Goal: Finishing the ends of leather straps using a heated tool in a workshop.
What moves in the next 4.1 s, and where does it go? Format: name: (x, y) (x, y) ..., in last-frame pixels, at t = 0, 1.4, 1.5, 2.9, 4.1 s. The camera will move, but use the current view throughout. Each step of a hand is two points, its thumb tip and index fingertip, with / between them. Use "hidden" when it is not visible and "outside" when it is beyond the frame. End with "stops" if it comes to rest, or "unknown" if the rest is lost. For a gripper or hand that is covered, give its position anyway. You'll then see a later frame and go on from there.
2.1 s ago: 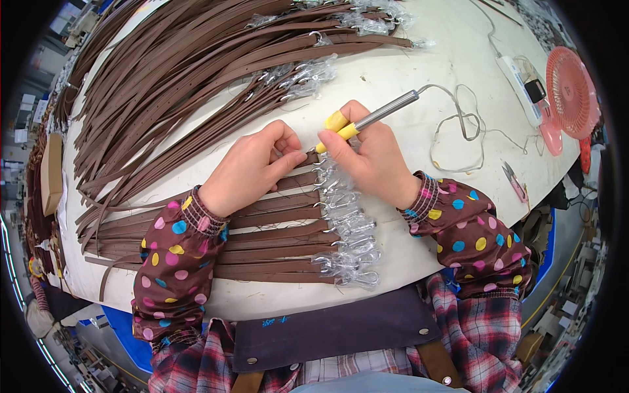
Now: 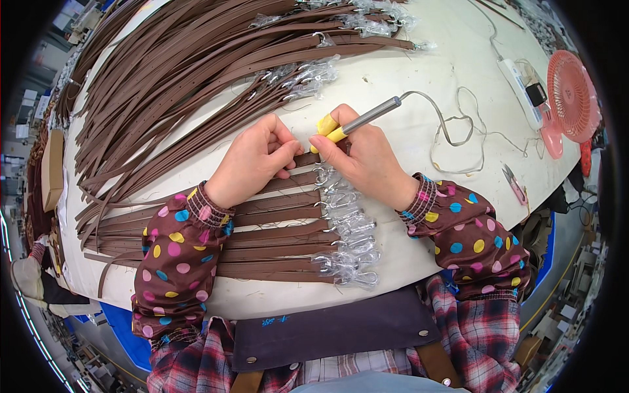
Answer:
yellow and silver heated tool: (356, 125) (348, 144) (348, 144) (350, 117) hidden
left hand: (297, 143)/(289, 145) (273, 161)/(272, 153) (274, 162)/(274, 153) (293, 146)/(284, 148) (295, 145)/(286, 147)
right hand: (311, 143)/(332, 131) (328, 149)/(326, 128) (327, 151)/(324, 128) (305, 137)/(327, 132) unknown

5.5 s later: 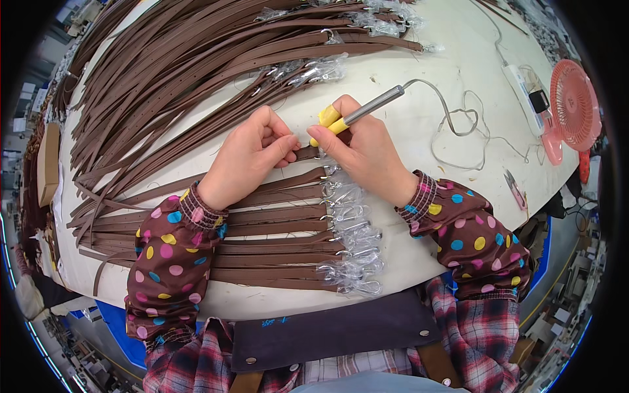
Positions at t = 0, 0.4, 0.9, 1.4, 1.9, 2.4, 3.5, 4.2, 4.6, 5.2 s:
yellow and silver heated tool: (358, 115) (377, 118) (376, 115) (371, 118) (361, 123) (359, 123) (360, 116) (358, 117) (370, 134) (347, 152)
left hand: (293, 137)/(284, 138) (294, 162)/(282, 148) (306, 166)/(296, 149) (303, 152)/(292, 151) (297, 145)/(290, 149) (297, 145)/(290, 149) (294, 137)/(287, 138) (293, 136)/(286, 138) (302, 165)/(289, 147) (291, 151)/(284, 147)
right hand: (312, 131)/(334, 126) (322, 124)/(341, 118) (327, 124)/(341, 122) (323, 130)/(340, 126) (313, 140)/(334, 133) (313, 141)/(334, 133) (314, 131)/(333, 128) (313, 132)/(334, 128) (328, 131)/(334, 121) (323, 149)/(323, 134)

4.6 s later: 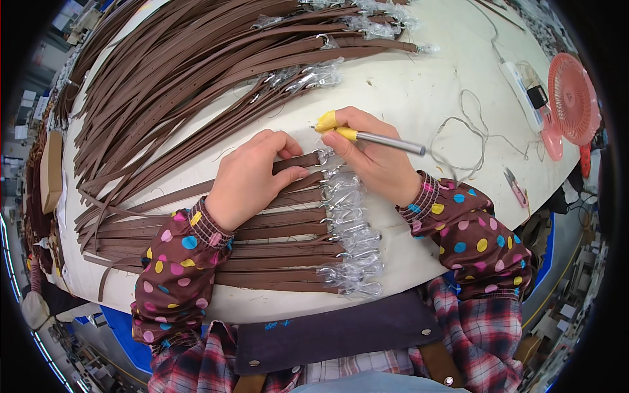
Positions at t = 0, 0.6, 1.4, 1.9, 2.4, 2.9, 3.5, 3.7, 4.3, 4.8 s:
yellow and silver heated tool: (368, 138) (346, 156) (366, 134) (357, 128) (356, 130) (356, 129) (370, 125) (360, 150) (347, 153) (345, 149)
brown leather strap with clasp: (203, 187) (200, 188) (200, 189) (200, 188) hidden hidden (198, 190) (200, 189) (161, 210) (176, 202)
bundle of brown leather straps with clasps: (249, 242) (249, 242) (249, 242) (249, 242) (249, 242) (249, 242) (249, 242) (249, 242) (249, 242) (224, 238)
left hand: (302, 170)/(288, 153) (291, 156)/(283, 153) (295, 170)/(284, 158) (294, 170)/(284, 157) unknown
right hand: (326, 136)/(331, 127) (322, 154)/(321, 139) (325, 143)/(318, 127) (318, 147)/(329, 138) (315, 150)/(329, 142) (317, 148)/(332, 140) (327, 140)/(333, 129) (329, 146)/(329, 131) (323, 156)/(324, 146) (321, 153)/(320, 141)

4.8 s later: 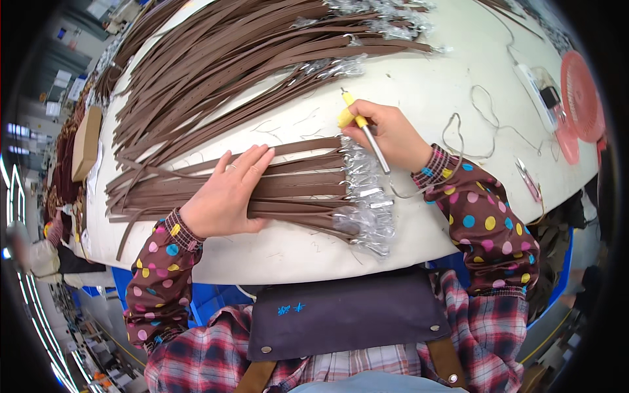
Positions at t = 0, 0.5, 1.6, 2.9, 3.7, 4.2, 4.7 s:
yellow and silver heated tool: (366, 130) (436, 78) (372, 81) outside (483, 21) (473, 49) (447, 72)
bundle of brown leather straps with clasps: (251, 195) (241, 135) (284, 102) (290, 42) (289, 86) (321, 74) (319, 112)
loose thread scraps: hidden (256, 194) (256, 194) (289, 165) hidden hidden hidden
left hand: (260, 224)/(271, 150) (246, 138)/(247, 115) (316, 114)/(313, 91) (383, 180)/(391, 146) (167, 261)/(154, 258) (270, 121)/(266, 97) (219, 160)/(212, 146)
right hand: (345, 131)/(344, 121) (407, 52)/(402, 48) (347, 94)/(346, 53) outside (432, 12)/outside (441, 53)/(450, 24) (418, 77)/(429, 57)

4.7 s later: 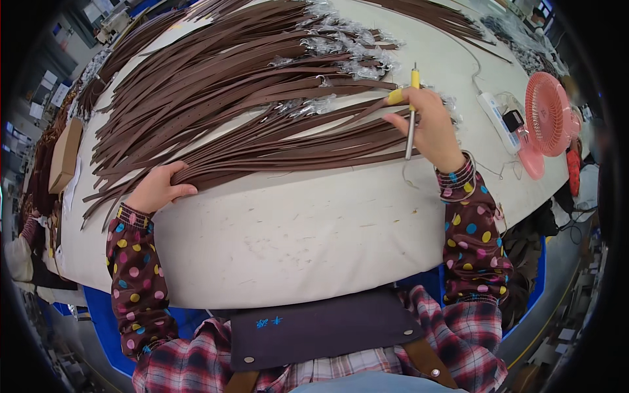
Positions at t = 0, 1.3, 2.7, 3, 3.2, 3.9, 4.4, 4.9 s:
yellow and silver heated tool: (413, 112) (364, 178) (348, 168) stops
bundle of brown leather straps with clasps: (290, 147) (277, 144) stops
brown leather strap with clasp: hidden (313, 188) (295, 204) stops
left hand: (195, 192)/(189, 178) (258, 211)/(255, 200) (300, 199)/(289, 197) stops
right hand: (386, 117)/(397, 99) (351, 183)/(357, 173) (311, 188)/(328, 181) stops

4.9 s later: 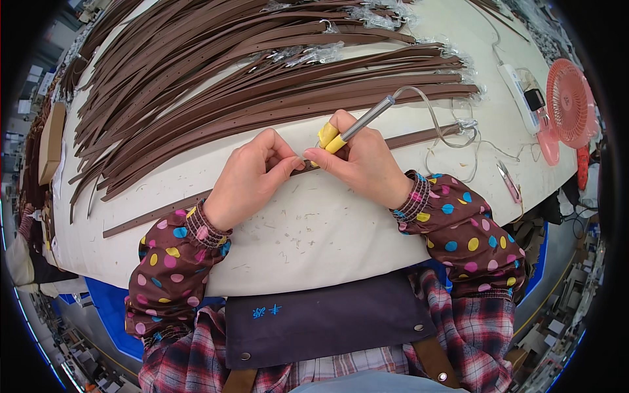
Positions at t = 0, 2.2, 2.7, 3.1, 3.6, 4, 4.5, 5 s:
yellow and silver heated tool: (353, 131) (347, 136) (348, 135) (347, 135) (358, 125) (364, 122) (370, 122) (360, 159)
right hand: (308, 154)/(331, 143) (303, 161)/(323, 147) (302, 160)/(323, 147) (303, 160)/(323, 148) (311, 144)/(330, 138) (314, 140)/(334, 134) (320, 135)/(340, 132) (329, 153)/(331, 137)

